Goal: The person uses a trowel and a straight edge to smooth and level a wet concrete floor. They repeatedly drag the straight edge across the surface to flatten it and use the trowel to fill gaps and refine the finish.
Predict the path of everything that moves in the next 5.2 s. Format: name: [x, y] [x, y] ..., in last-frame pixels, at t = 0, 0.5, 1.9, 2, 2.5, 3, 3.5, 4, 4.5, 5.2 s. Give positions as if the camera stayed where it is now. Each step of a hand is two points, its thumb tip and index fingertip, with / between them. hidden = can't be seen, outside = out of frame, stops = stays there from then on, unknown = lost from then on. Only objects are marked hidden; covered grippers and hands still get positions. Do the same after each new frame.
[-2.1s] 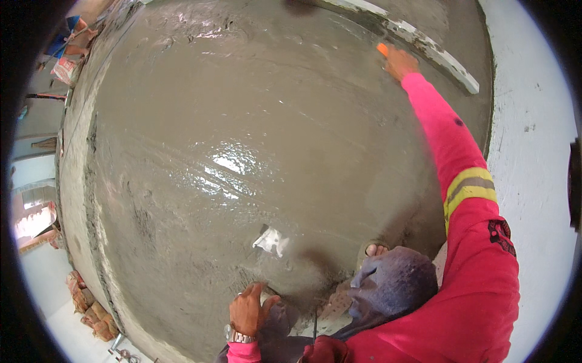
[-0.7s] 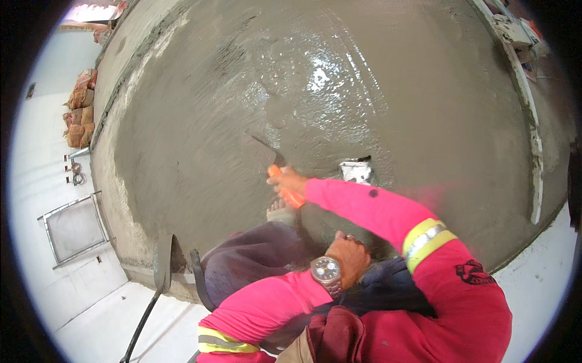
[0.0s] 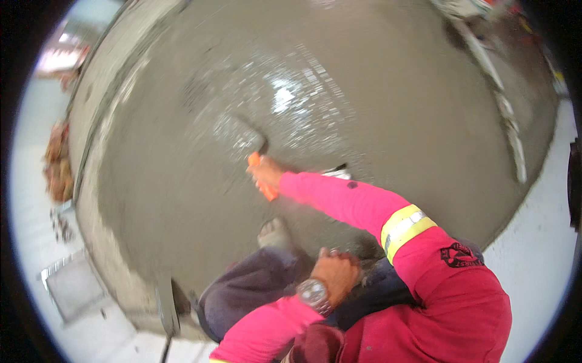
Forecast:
orange-handled pointed trowel: [251, 151] [417, 73] [460, 67] [460, 65] [465, 68] [442, 49] [335, 80] [273, 204] [306, 142] [435, 33]
left hand: [351, 277]/[345, 269] [353, 264]/[347, 249] [357, 251]/[353, 233] [356, 251]/[353, 233] [359, 251]/[355, 234] [361, 251]/[358, 235] [372, 250]/[367, 236] [359, 268]/[351, 271] [352, 266]/[347, 260] [358, 268]/[349, 255]
right hand: [251, 168]/[256, 168] [420, 88]/[421, 86] [464, 87]/[466, 80] [464, 85]/[466, 79] [466, 83]/[470, 80] [445, 73]/[448, 62] [338, 97]/[332, 95] [272, 216]/[277, 222] [310, 157]/[311, 161] [438, 62]/[444, 48]

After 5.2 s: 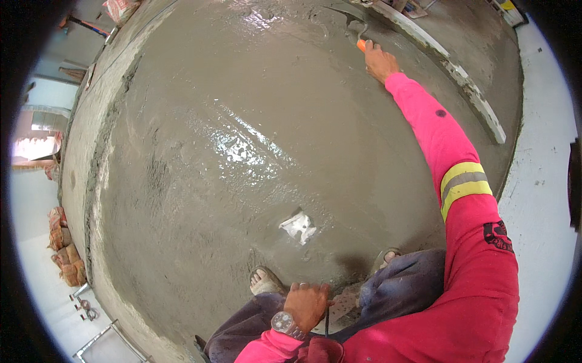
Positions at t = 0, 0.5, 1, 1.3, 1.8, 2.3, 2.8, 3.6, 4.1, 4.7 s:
orange-handled pointed trowel: [356, 32] [370, 34] [384, 31] [395, 37] [417, 56] [429, 73] [241, 203] [209, 272] [203, 264] [200, 257]
left hand: [333, 302]/[323, 291] [329, 298]/[320, 287] [333, 296]/[322, 284] [333, 296]/[321, 285] [327, 294]/[318, 284] [326, 294]/[321, 279] [341, 282]/[329, 273] [290, 255]/[283, 247] [285, 247]/[280, 233] [281, 241]/[276, 228]
right hand: [370, 61]/[371, 44] [375, 55]/[379, 41] [386, 52]/[391, 40] [402, 61]/[403, 49] [415, 82]/[420, 63] [426, 96]/[430, 79] [265, 223]/[259, 208] [244, 266]/[243, 251] [264, 260]/[267, 247] [269, 253]/[272, 241]

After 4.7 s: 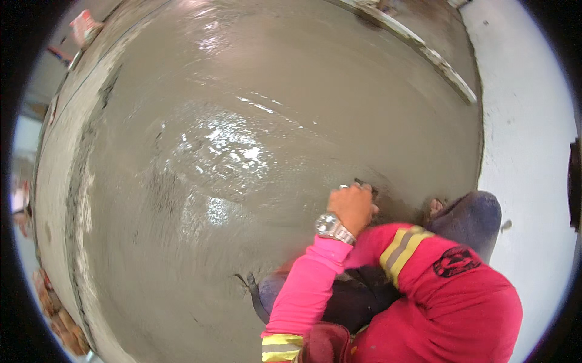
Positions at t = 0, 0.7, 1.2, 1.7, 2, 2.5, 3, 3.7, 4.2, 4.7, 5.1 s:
long metal straight edge: [387, 20] [387, 20] [387, 20] [387, 20] [408, 48] [408, 54] [403, 47] [388, 36] [382, 33] [385, 34] [378, 30]
left hand: [372, 207]/[362, 197] [375, 198]/[366, 184] [362, 182]/[355, 170] [366, 135]/[358, 130] [410, 93]/[403, 87] [435, 94]/[432, 89] [363, 130]/[356, 122] [305, 240]/[291, 245] [313, 218]/[300, 223] [322, 230]/[307, 237] [324, 237]/[311, 242]
right hand: [323, 248]/[319, 237] [488, 116]/[495, 122] [490, 156]/[493, 160] [470, 110]/[472, 105] [457, 95]/[461, 84] [455, 97]/[459, 86] [455, 97]/[457, 86] [448, 84]/[451, 75] [439, 75]/[442, 65] [441, 78]/[445, 68] [426, 59]/[431, 50]

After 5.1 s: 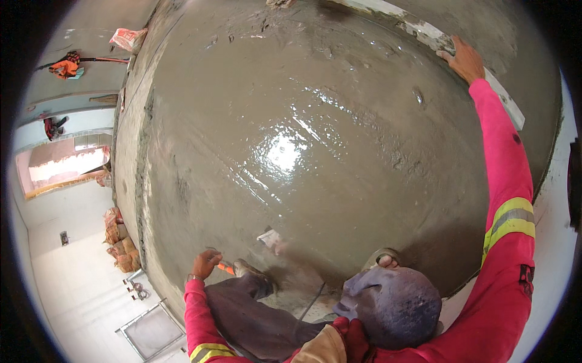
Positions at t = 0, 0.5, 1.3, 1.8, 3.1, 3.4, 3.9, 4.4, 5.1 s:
long metal straight edge: [375, 6] [382, 11] [374, 14] [359, 10] [346, 13] [351, 11] [374, 9] [385, 5] [399, 5]
left hand: [219, 256]/[218, 255] [217, 261]/[217, 260] [217, 259]/[216, 257] [219, 253]/[219, 251] [221, 250]/[221, 248] [225, 245]/[223, 242] [226, 248]/[225, 246] [238, 228]/[234, 224] [378, 48]/[371, 36]
right hand: [440, 49]/[453, 31] [457, 67]/[471, 53] [452, 67]/[465, 51] [424, 50]/[435, 33] [420, 49]/[430, 31] [430, 52]/[435, 28] [469, 69]/[482, 49] [459, 64]/[472, 47] [480, 81]/[485, 58]

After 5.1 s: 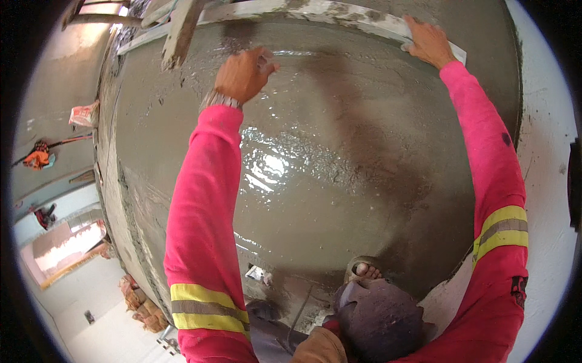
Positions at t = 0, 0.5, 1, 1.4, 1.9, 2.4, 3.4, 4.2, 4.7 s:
long metal straight edge: [286, 6] [301, 8] [283, 0] outside outside [271, 12] [211, 36] stops
left hand: [274, 67]/[265, 57] [271, 17]/outside [267, 11]/outside [283, 7]/outside [297, 70]/[299, 63] [210, 293]/[205, 289] [229, 338]/[215, 324] [218, 331]/[209, 310] [214, 323]/[205, 302]
right hand: [409, 46]/[407, 17] [398, 27]/[395, 9] [408, 16]/outside [409, 16]/outside [419, 16]/outside [394, 19]/outside [357, 291]/[363, 283] [353, 282]/[359, 274] [351, 280]/[352, 275]

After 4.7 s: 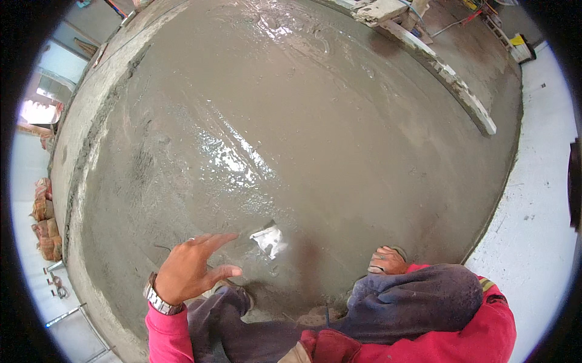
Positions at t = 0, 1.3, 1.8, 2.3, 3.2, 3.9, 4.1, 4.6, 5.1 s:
long metal straight edge: [409, 39] [409, 39] [409, 39] [409, 39] [409, 39] [409, 39] [409, 39] [420, 49] [428, 64]
left hand: [243, 275]/[232, 236] [235, 262]/[228, 227] [238, 269]/[240, 243] [320, 354]/[335, 337] outside/[356, 334] [250, 247]/[241, 218] [240, 230]/[229, 208] [231, 247]/[218, 228] [406, 68]/[401, 59]
right hand: [373, 273]/[373, 268] [365, 274]/[370, 267] [366, 274]/[370, 267] [367, 273]/[371, 267] [370, 272]/[372, 267] [446, 142]/[451, 132] [462, 111]/[471, 100] [461, 108]/[465, 94] [456, 113]/[462, 100]

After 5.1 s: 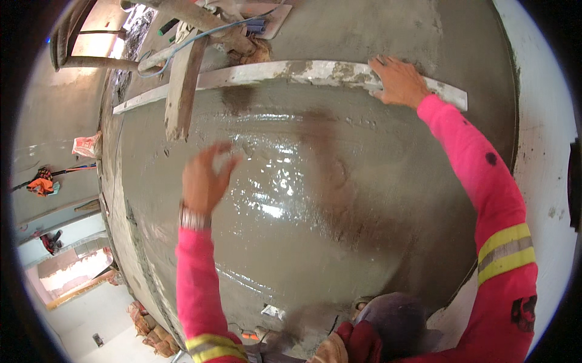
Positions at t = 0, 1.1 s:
left hand: [236, 158]/[227, 145] [247, 69]/[236, 69]

